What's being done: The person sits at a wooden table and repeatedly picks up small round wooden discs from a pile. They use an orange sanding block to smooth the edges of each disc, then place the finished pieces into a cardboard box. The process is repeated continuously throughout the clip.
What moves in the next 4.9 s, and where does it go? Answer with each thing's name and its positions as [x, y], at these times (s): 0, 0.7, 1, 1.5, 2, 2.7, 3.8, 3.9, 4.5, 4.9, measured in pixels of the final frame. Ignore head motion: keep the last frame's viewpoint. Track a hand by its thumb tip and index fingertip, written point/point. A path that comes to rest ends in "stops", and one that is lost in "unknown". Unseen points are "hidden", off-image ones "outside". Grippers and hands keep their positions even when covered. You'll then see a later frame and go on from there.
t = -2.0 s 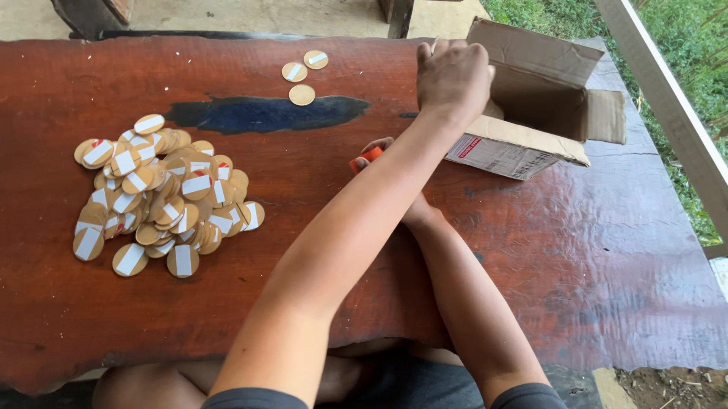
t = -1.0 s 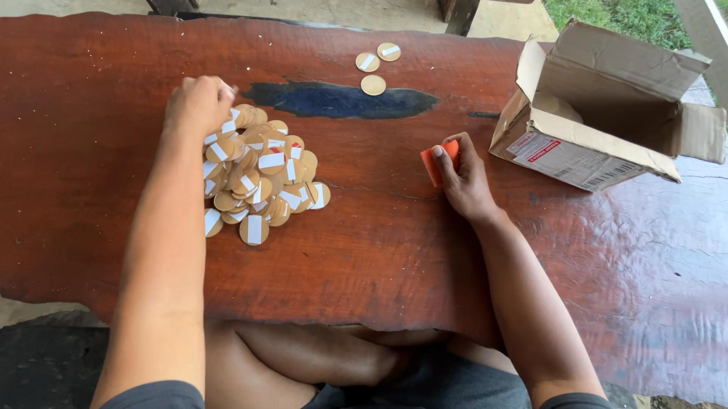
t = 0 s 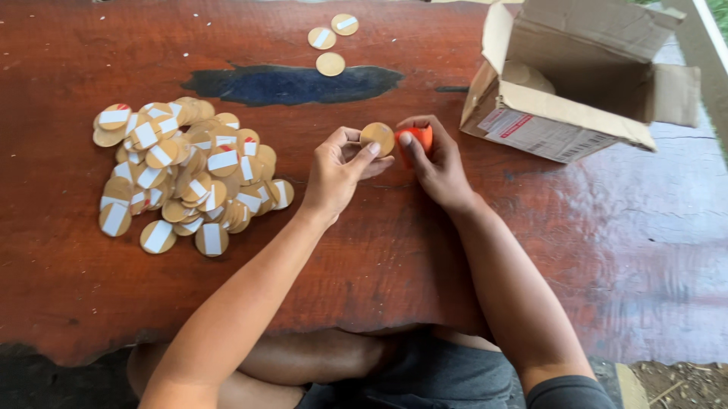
orange sanding block: [414, 140] [411, 150] [410, 147] [427, 145] [378, 169] [364, 159] [403, 149] [411, 141] [417, 145] [403, 145]
round wooden disc: [377, 140] [382, 166] [379, 160] [373, 140] [364, 138] [360, 132] [376, 145] [382, 147] [381, 145] [378, 155]
left hand: [375, 144]/[374, 137] [375, 171]/[382, 175] [372, 157]/[383, 157] [362, 147]/[364, 136] [358, 143]/[365, 142] [356, 141]/[360, 141] [370, 154]/[381, 145] [377, 155]/[387, 147] [369, 151]/[374, 139] [371, 155]/[380, 149]
right hand: [405, 132]/[400, 124] [390, 151]/[390, 150] [395, 147]/[393, 142] [423, 136]/[422, 133] [377, 165]/[370, 158] [369, 173]/[356, 166] [397, 145]/[409, 134] [401, 137]/[415, 129] [408, 141]/[417, 133] [398, 138]/[409, 127]

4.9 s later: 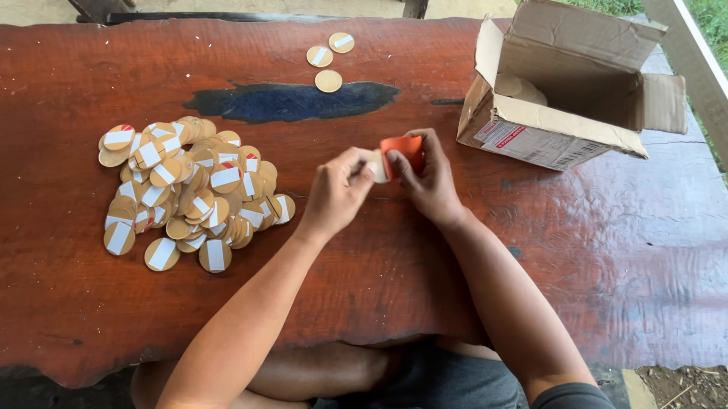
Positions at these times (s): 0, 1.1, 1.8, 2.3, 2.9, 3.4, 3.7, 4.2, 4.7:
left hand: [371, 165]/[380, 159] [376, 163]/[373, 149] [378, 163]/[382, 165] [382, 165]/[381, 162] [380, 167]/[382, 164] [391, 174]/[391, 176] [391, 176]/[389, 176] [382, 178]/[378, 174] [382, 172]/[382, 177]
right hand: [397, 149]/[407, 137] [390, 155]/[401, 143] [393, 153]/[403, 140] [393, 155]/[399, 150] [390, 160]/[395, 153] [397, 152]/[401, 144] [395, 153]/[399, 144] [410, 147]/[405, 148] [396, 158]/[397, 155]

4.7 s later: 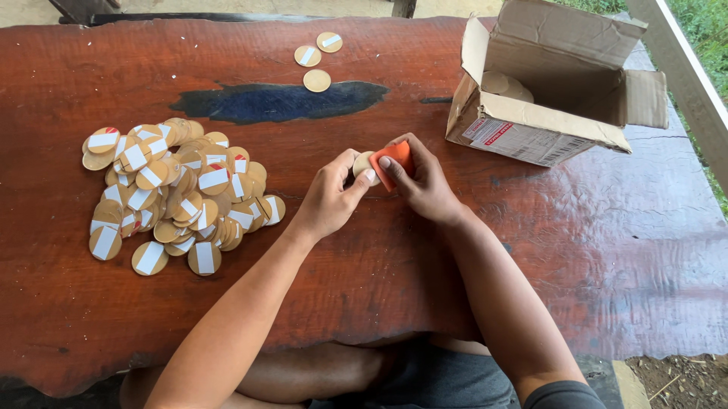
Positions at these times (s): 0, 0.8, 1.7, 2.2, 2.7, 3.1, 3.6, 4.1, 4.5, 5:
right hand: [385, 157]/[386, 155] [395, 149]/[393, 152] [392, 151]/[394, 152] [381, 157]/[389, 158] [385, 153]/[393, 156] [378, 159]/[388, 160] [382, 157]/[390, 157] [395, 146]/[398, 153] [381, 158]/[386, 150] [376, 158]/[371, 151]

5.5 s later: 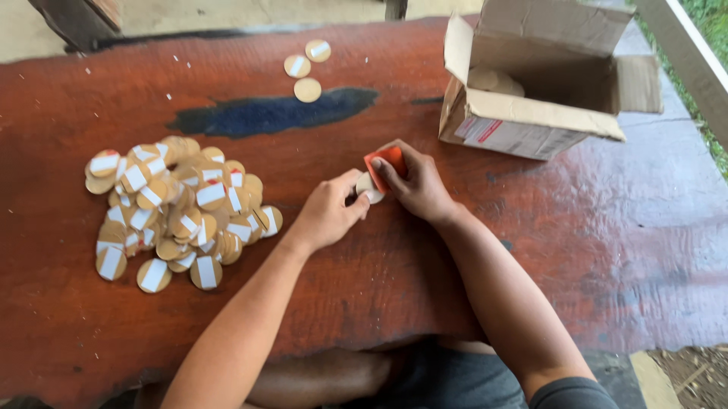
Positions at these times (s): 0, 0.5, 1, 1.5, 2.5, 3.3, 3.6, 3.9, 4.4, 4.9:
orange sanding block: [386, 166] [386, 167] [383, 170] [388, 167] [384, 170] [403, 156] [410, 151] [399, 158] [401, 158] [395, 168]
round wooden disc: [370, 187] [363, 178] [357, 171] [362, 168] [363, 176] [513, 75] hidden hidden hidden hidden
left hand: [369, 198]/[367, 200] [368, 187]/[368, 186] [354, 179]/[360, 178] [352, 172]/[354, 171] [358, 175]/[363, 169] [503, 67]/[491, 78] [449, 23]/[452, 16] [229, 109]/[233, 127] [198, 164]/[199, 156] [331, 153]/[324, 145]
right hand: [374, 161]/[370, 155] [373, 161]/[372, 153] [372, 166]/[373, 158] [378, 162]/[376, 156] [372, 162]/[373, 154] [395, 162]/[398, 170] [397, 150]/[398, 150] [391, 148]/[392, 148] [392, 147]/[392, 144] [389, 154]/[386, 156]

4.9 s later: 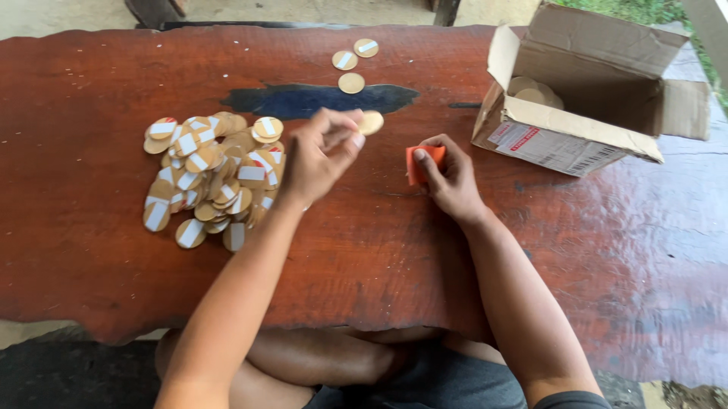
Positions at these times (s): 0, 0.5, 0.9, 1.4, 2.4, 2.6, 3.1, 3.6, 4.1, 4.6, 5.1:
orange sanding block: [424, 162] [419, 164] [422, 165] [420, 164] [414, 164] [415, 162] [432, 150] [414, 168] stops
round wooden disc: [369, 123] [377, 161] [384, 168] [391, 157] [385, 163] [388, 167] [401, 178] [384, 156] [391, 179] [385, 165] [386, 156]
left hand: [366, 138]/[361, 130] [377, 158]/[381, 138] [381, 160]/[377, 133] [392, 169]/[390, 153] [395, 171]/[396, 175] [398, 178]/[398, 180] [401, 187]/[403, 187] [383, 165]/[385, 149] [393, 167]/[403, 171] [383, 165]/[396, 169] [385, 168]/[390, 154]
right hand: [420, 148]/[417, 150] [412, 153]/[409, 156] [409, 156]/[405, 155] [408, 157]/[404, 155] [402, 157]/[400, 152] [403, 157]/[400, 149] [430, 142]/[425, 138] [406, 157]/[409, 151] [397, 163]/[399, 156] [393, 165]/[397, 153] [401, 168]/[409, 159]

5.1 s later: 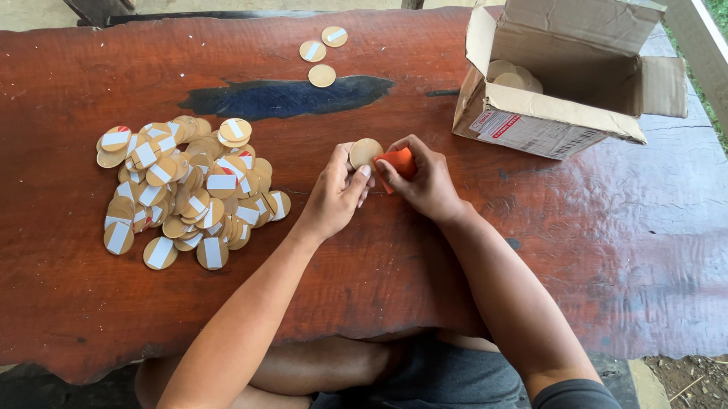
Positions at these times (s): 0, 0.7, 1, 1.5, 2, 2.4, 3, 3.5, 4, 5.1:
round wooden disc: [365, 155] [376, 174] [368, 159] [363, 168] [362, 167] [363, 170] [366, 169] [368, 153] stops
left hand: [365, 167]/[370, 152] [373, 181]/[380, 182] [359, 158]/[361, 156] [357, 159]/[363, 155] [366, 163]/[370, 161] [367, 167]/[373, 166] [372, 173]/[367, 158] [363, 160]/[368, 144] [361, 166]/[361, 158] [364, 164]/[363, 160]
right hand: [382, 165]/[389, 155] [385, 154]/[385, 148] [384, 156]/[382, 156] [378, 162]/[380, 159] [383, 157]/[381, 159] [378, 158]/[379, 161] [393, 147]/[390, 153] [384, 156]/[388, 158] [379, 157]/[394, 162] [383, 151]/[398, 160]

